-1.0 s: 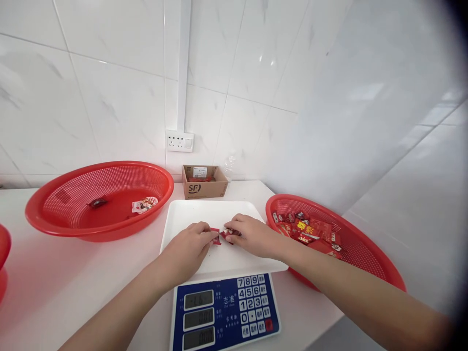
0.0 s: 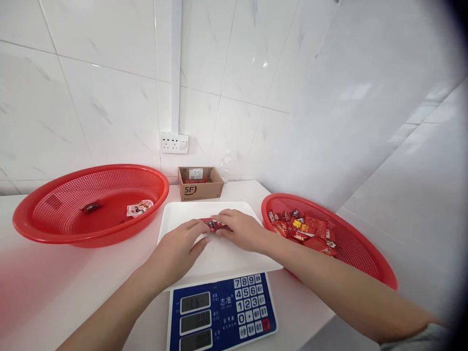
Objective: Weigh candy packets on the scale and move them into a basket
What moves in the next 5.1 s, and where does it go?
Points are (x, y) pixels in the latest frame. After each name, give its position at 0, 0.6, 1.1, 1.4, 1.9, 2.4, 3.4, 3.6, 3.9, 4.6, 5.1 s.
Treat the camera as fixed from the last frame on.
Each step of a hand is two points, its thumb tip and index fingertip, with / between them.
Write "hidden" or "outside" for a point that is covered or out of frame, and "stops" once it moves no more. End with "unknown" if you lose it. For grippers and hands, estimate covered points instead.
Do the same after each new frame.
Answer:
small maroon candy packet with white print: (217, 225) (230, 224) stops
large red biscuit packet with yellow lettering: hidden hidden hidden hidden hidden hidden (283, 233) (283, 225) (286, 206) (228, 254) (228, 253)
small bright orange-red candy packet: hidden hidden hidden hidden hidden hidden hidden hidden (300, 203) (249, 235) (252, 238)
left hand: (206, 235)/(212, 234) (203, 229)/(205, 229) (202, 233)/(205, 229) (200, 232)/(205, 228) (198, 234)/(205, 228) (198, 234)/(204, 229) (200, 236)/(206, 229) (201, 236)/(205, 228) (203, 236)/(207, 228) (218, 278)/(235, 250) (215, 268)/(234, 251)
right hand: (218, 229)/(210, 219) (276, 219)/(278, 216) (274, 226)/(274, 222) (272, 227)/(273, 223) (273, 223)/(273, 220) (283, 231)/(268, 224) (287, 246)/(278, 230) (286, 235)/(283, 221) (286, 215)/(288, 202) (241, 242)/(226, 220) (240, 240)/(227, 231)

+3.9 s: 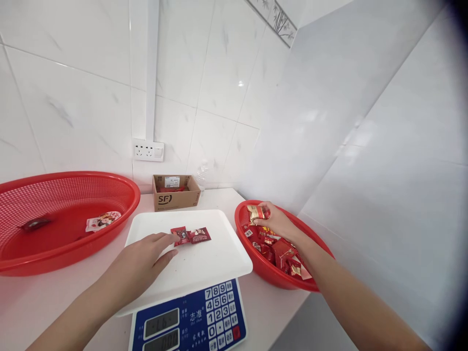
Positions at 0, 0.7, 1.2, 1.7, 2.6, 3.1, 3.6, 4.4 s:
large red biscuit packet with yellow lettering: (255, 213) (198, 264) (198, 263) (193, 256) (191, 262) (190, 262) (191, 270) (190, 264)
small bright orange-red candy packet: (265, 210) (218, 243) (221, 245) hidden hidden hidden (208, 249) (208, 249)
left hand: (173, 248)/(178, 239) (186, 291)/(205, 260) (183, 280)/(204, 261) (184, 258)/(198, 245) (193, 256)/(189, 230) (180, 241)/(192, 242) (184, 254)/(191, 268) (177, 253)/(196, 254)
right hand: (255, 221)/(257, 209) (211, 251)/(198, 229) (211, 248)/(199, 240) (210, 261)/(189, 239) (205, 242)/(197, 254) (196, 265)/(180, 263) (191, 282)/(176, 278) (193, 267)/(172, 264)

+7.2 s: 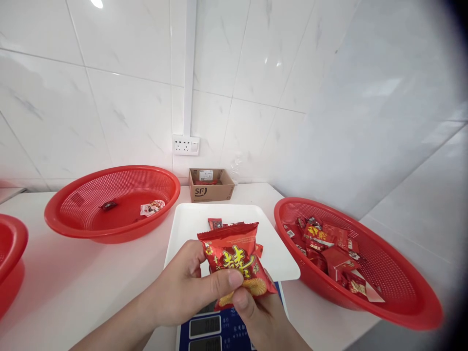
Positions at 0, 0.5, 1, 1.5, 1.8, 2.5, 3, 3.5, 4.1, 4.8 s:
large red biscuit packet with yellow lettering: (235, 263) (234, 264) (235, 256) (241, 252) (242, 252) (241, 253) (238, 249) (232, 256) (225, 253) (231, 257)
left hand: (243, 271)/(258, 271) (241, 273)/(257, 266) (245, 277)/(254, 264) (254, 276)/(255, 280) (262, 293)/(262, 293) (257, 279)/(271, 279) (252, 276)/(260, 293) (236, 250)/(254, 254) (239, 251)/(248, 255) (232, 244)/(246, 245)
right hand: (234, 293)/(204, 269) (257, 305)/(219, 289) (245, 257)/(230, 263) (250, 258)/(231, 265) (247, 259)/(231, 266) (252, 267)/(228, 257) (250, 268)/(224, 271) (231, 267)/(216, 267) (235, 276)/(213, 263) (234, 265)/(216, 272)

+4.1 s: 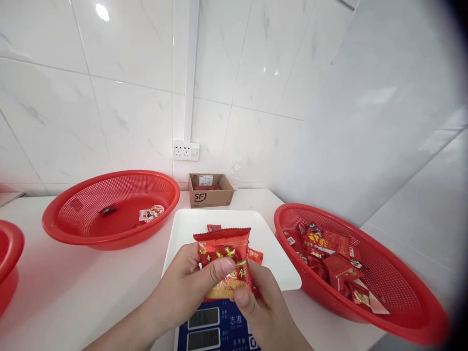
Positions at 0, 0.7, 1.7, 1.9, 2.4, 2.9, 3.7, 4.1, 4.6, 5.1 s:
large red biscuit packet with yellow lettering: (224, 261) (230, 265) (235, 271) (235, 271) (229, 261) (229, 258) (231, 240) (229, 247) (234, 250) (235, 250)
left hand: (239, 260)/(247, 264) (231, 252)/(246, 253) (241, 270)/(257, 262) (243, 267)/(258, 261) (236, 256)/(246, 252) (242, 261)/(249, 254) (238, 256)/(245, 256) (239, 261)/(242, 274) (243, 267)/(249, 279) (243, 273)/(245, 281)
right hand: (234, 286)/(212, 272) (234, 274)/(215, 281) (244, 272)/(225, 265) (244, 273)/(222, 264) (244, 270)/(240, 285) (244, 255)/(238, 269) (242, 247)/(237, 258) (243, 259)/(227, 263) (242, 272)/(220, 278) (241, 262)/(222, 277)

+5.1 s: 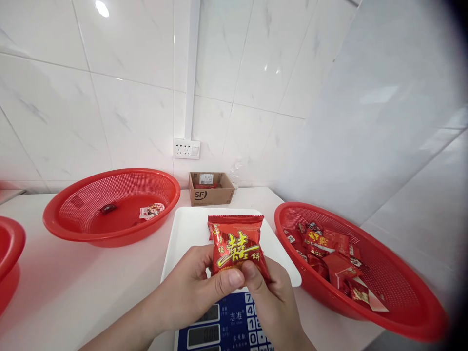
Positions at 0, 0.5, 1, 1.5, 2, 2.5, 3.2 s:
small red candy packet with dark print: (217, 227) (217, 227) (217, 227) (217, 227) (217, 227) (206, 220) (220, 219)
small maroon candy packet with white print: (238, 232) (238, 232) (238, 232) (229, 224) (225, 221) (229, 222) (233, 224)
large red biscuit packet with yellow lettering: (237, 248) (226, 233) (220, 252) (222, 260) (218, 249) (223, 256) (220, 247)
small bright orange-red candy packet: hidden hidden (250, 250) (241, 234) hidden hidden (242, 238)
left hand: (245, 271)/(246, 279) (233, 240)/(233, 251) (217, 255)/(226, 247) (222, 263)/(221, 260) (219, 253)/(218, 245) (221, 261)/(219, 253) (217, 253)/(215, 238)
right hand: (243, 259)/(224, 274) (240, 242)/(234, 259) (250, 252)/(236, 239) (237, 238)/(229, 232) (231, 234)/(220, 225) (220, 226)/(203, 219) (245, 237)/(232, 228)

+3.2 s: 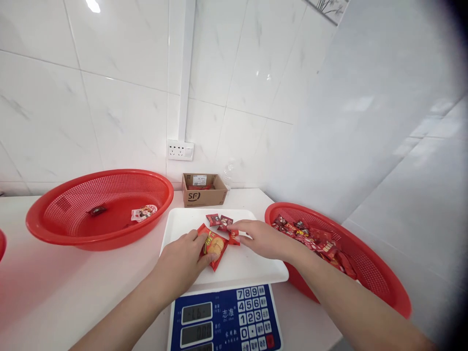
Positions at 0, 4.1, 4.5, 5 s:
large red biscuit packet with yellow lettering: (213, 247) (217, 241) (222, 235) (205, 230)
left hand: (210, 252)/(208, 238) (192, 239)/(192, 220) (213, 241)/(223, 227) (202, 219)/(198, 201)
right hand: (237, 236)/(224, 228) (272, 220)/(260, 210) (262, 218)/(248, 207) (261, 213)/(250, 202)

